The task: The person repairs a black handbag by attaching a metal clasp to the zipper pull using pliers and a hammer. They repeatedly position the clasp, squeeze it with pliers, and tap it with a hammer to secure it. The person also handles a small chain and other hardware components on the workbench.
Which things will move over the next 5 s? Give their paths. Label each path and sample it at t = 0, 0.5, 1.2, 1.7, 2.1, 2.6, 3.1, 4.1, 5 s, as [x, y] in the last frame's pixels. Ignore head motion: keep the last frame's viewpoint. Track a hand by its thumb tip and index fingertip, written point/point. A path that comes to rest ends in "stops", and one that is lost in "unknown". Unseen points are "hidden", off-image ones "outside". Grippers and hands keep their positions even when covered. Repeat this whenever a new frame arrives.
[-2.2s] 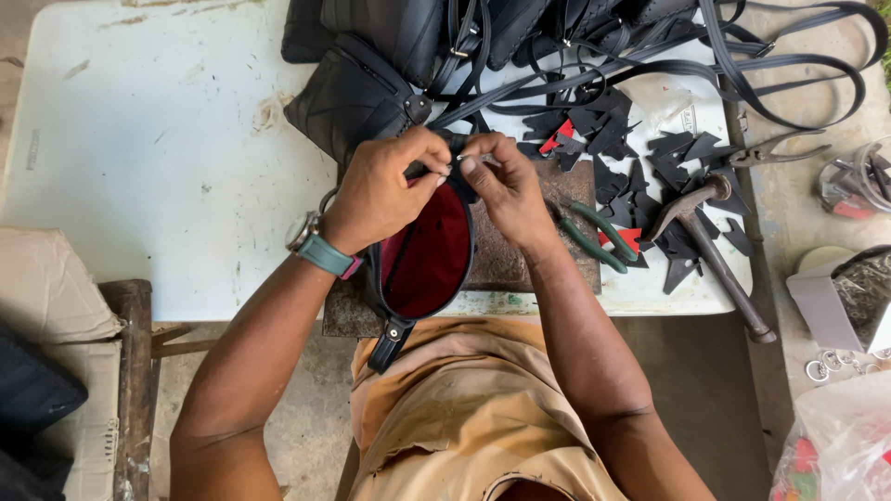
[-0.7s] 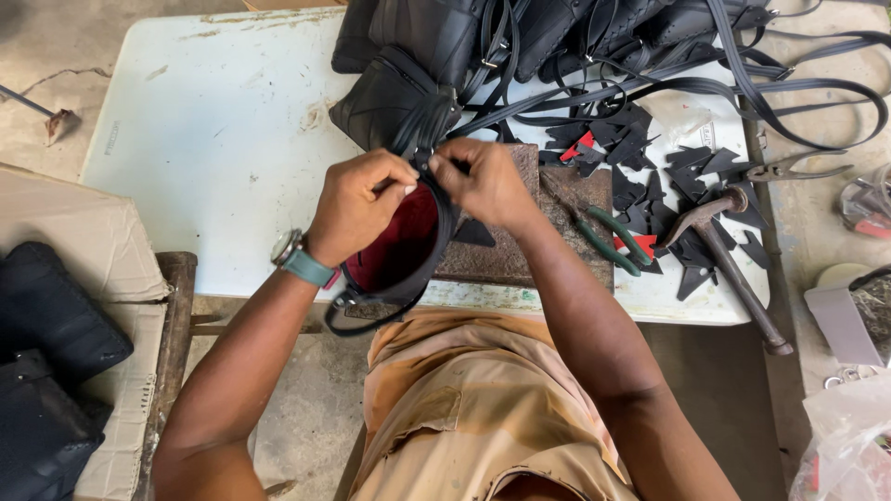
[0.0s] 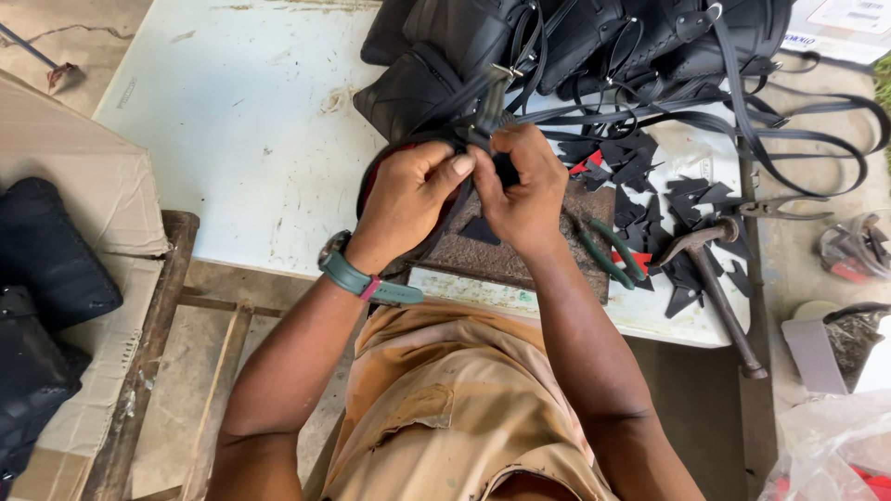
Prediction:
black handbag with red lining: [425, 188] [441, 192] [494, 167] [504, 186] [514, 190] [498, 198] [492, 195] [515, 180] [498, 173]
left hand: [471, 158]/[456, 173] [460, 166]/[458, 185] [483, 145]/[487, 150] [506, 158]/[514, 164] [518, 163]/[529, 167] [490, 153]/[495, 106] [464, 178]/[472, 128] [488, 183]/[490, 155] [489, 178]/[483, 163]
right hand: [471, 150]/[492, 146] [476, 144]/[497, 146] [516, 157]/[535, 127] [544, 180]/[541, 125] [543, 148]/[549, 126] [489, 142]/[486, 110] [490, 155]/[501, 166] [540, 171]/[550, 186] [531, 144]/[509, 137]

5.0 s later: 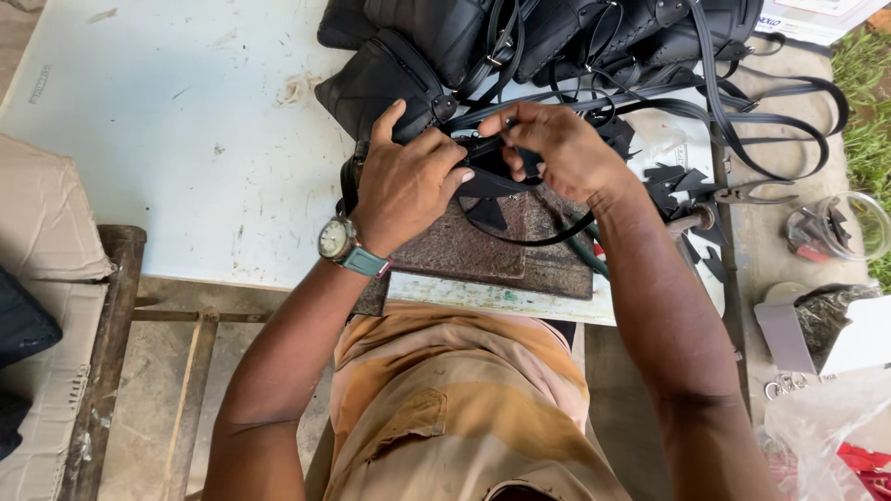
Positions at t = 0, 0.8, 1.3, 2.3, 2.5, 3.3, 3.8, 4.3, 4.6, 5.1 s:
black handbag with red lining: [476, 167] [476, 192] [500, 213] [492, 202] [491, 200] [479, 182] [482, 182] [498, 178] [498, 178] [504, 173]
black leather zipper pull tab with metal ring: hidden hidden [546, 175] [535, 183] [528, 182] [517, 185] [526, 186] hidden hidden hidden
left hand: [468, 173]/[460, 157] [446, 154]/[461, 153] [499, 176]/[504, 169] [494, 179]/[494, 172] [489, 173]/[490, 167] [483, 172]/[488, 160] [486, 166]/[488, 154] [502, 181]/[507, 166] [507, 188]/[515, 171] [514, 196]/[510, 185]
right hand: [510, 136]/[486, 129] [524, 164]/[522, 150] [522, 178]/[561, 157] [510, 180]/[555, 174] [507, 178]/[551, 179] [501, 175]/[529, 189] [501, 170]/[527, 177] [524, 183]/[552, 183] [528, 191]/[553, 184] [530, 194]/[564, 208]

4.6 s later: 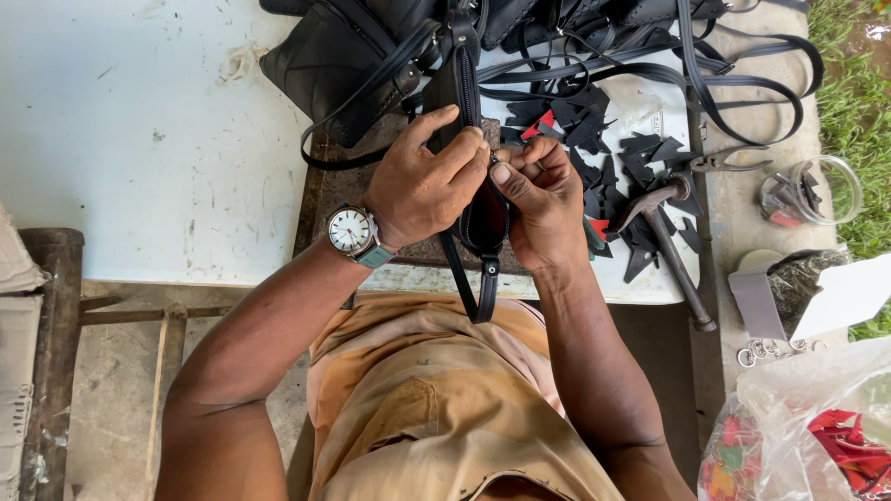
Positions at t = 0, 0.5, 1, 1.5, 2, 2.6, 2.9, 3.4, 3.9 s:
black handbag with red lining: [469, 156] [475, 151] [482, 155] [484, 154] [481, 148] [483, 151] [478, 147] [457, 138] [450, 146]
black leather zipper pull tab with metal ring: hidden hidden hidden hidden [535, 175] [539, 169] [529, 162] [507, 143] [479, 149]
left hand: [478, 167]/[486, 149] [486, 175]/[482, 164] [490, 169]/[497, 155] [502, 169]/[502, 160] [496, 159]/[495, 148] [487, 170]/[494, 165] [478, 170]/[483, 168] [453, 126]/[462, 119] [445, 128]/[445, 128]
right hand: [501, 169]/[526, 161] [503, 172]/[539, 185] [511, 175]/[540, 173] [526, 174]/[564, 173] [512, 166]/[548, 166] [514, 165]/[549, 163] [509, 165]/[542, 163] [481, 130]/[518, 137] [507, 176]/[533, 148]

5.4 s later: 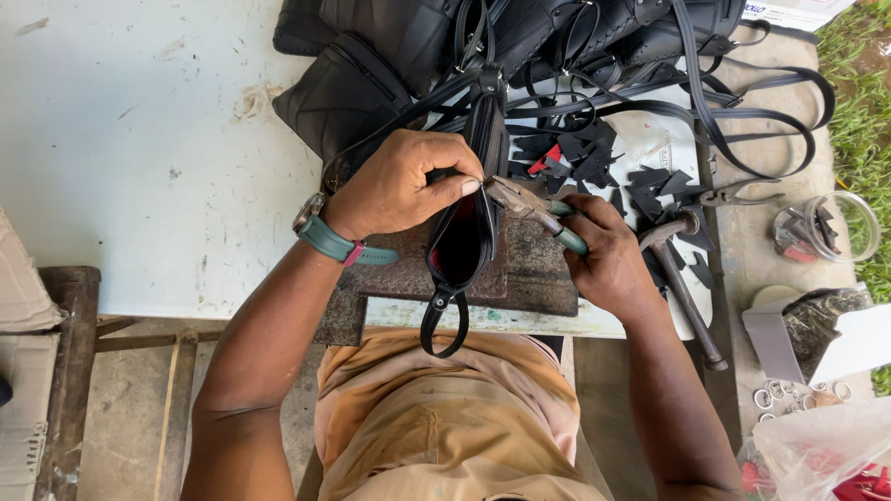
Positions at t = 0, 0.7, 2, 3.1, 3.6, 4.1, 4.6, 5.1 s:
black handbag with red lining: [471, 188] [464, 189] [491, 201] [492, 197] [488, 191] [483, 178] [418, 130] [492, 167]
green-handled pliers: [543, 216] [535, 229] [543, 252] [547, 261] [546, 253] [552, 238] [548, 257] [591, 239]
black leather zipper pull tab with metal ring: [487, 216] [486, 226] [520, 243] [535, 245] [525, 228] [541, 176] [536, 226] [570, 216]
left hand: [476, 185]/[473, 182] [474, 191]/[469, 185] [496, 203]/[494, 194] [499, 207]/[503, 199] [496, 198]/[494, 193] [517, 230]/[514, 227] [426, 157]/[439, 156] [588, 203]/[590, 192]
right hand: [569, 245]/[560, 220] [559, 265]/[545, 249] [545, 299]/[546, 300] [541, 324]/[551, 320] [548, 313]/[553, 313] [534, 300]/[535, 292] [531, 290]/[529, 289] [575, 251]/[574, 247]

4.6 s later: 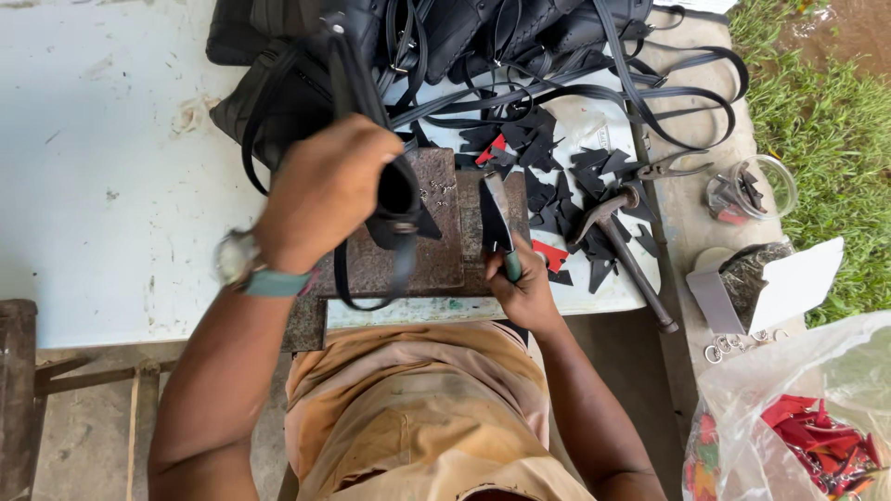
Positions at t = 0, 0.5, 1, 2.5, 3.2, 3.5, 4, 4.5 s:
black handbag with red lining: [355, 125] [414, 153] stops
green-handled pliers: [505, 244] [540, 220] [537, 221] [544, 215] [538, 250] [571, 247] [514, 275] [515, 291]
black leather zipper pull tab with metal ring: [493, 216] [520, 200] [493, 205] [464, 212] [430, 249] [384, 243] [442, 275] [443, 291]
left hand: [372, 155]/[384, 153] [531, 184]/[533, 175] [502, 182]/[503, 170] [471, 191]/[476, 191] [451, 245]/[446, 242] [391, 227]/[395, 225] [452, 255]/[455, 260] [453, 267]/[459, 275]
right hand: [495, 279]/[492, 277] [531, 236]/[529, 232] [539, 252]/[539, 223] [563, 233]/[565, 215] [509, 301]/[507, 290] [555, 292]/[556, 285] [526, 298]/[527, 275] [527, 319]/[526, 292]

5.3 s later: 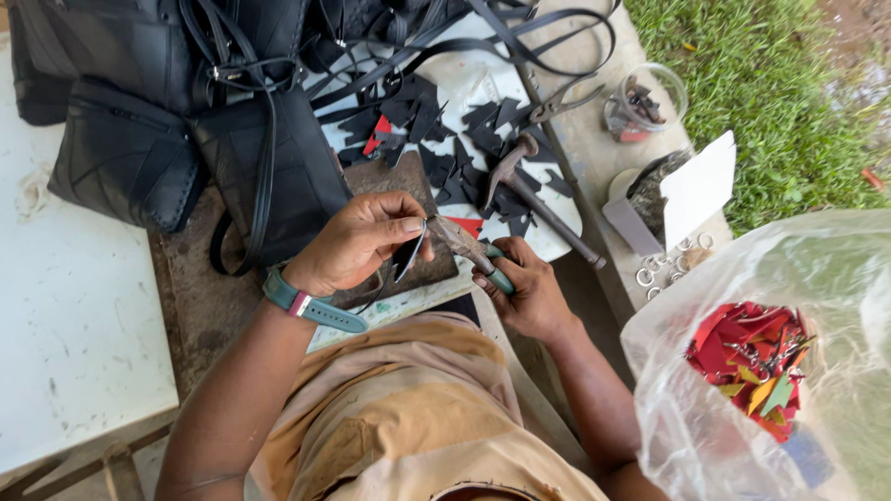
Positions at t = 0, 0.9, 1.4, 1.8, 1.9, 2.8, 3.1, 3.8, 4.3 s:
black handbag with red lining: [271, 174] [271, 174] [271, 174] [271, 174] [271, 174] [271, 174] [271, 174] [264, 151] [176, 193]
green-handled pliers: [473, 255] [587, 200] [513, 209] [488, 221] [471, 232] [453, 248] [453, 255] [529, 147] [523, 145]
bare metal pliers: [564, 102] [468, 100] [398, 410] [303, 309] [295, 250] [347, 193] [346, 195] [385, 172] [236, 232]
black leather zipper pull tab with metal ring: [409, 252] [548, 169] [467, 195] [438, 223] [419, 241] [379, 271] [382, 266] [350, 228] [238, 293]
left hand: [414, 222]/[422, 230] [455, 106]/[451, 97] [406, 452]/[420, 392] [345, 328]/[327, 318] [325, 274]/[309, 254] [381, 255]/[360, 214] [377, 256]/[359, 217] [380, 212]/[380, 186] [256, 266]/[243, 251]
right hand: [476, 279]/[482, 269] [560, 225]/[562, 221] [498, 221]/[501, 213] [474, 248]/[478, 239] [462, 260]/[465, 253] [471, 267]/[469, 249] [465, 278]/[467, 261] [530, 187]/[546, 162] [537, 186]/[546, 149]

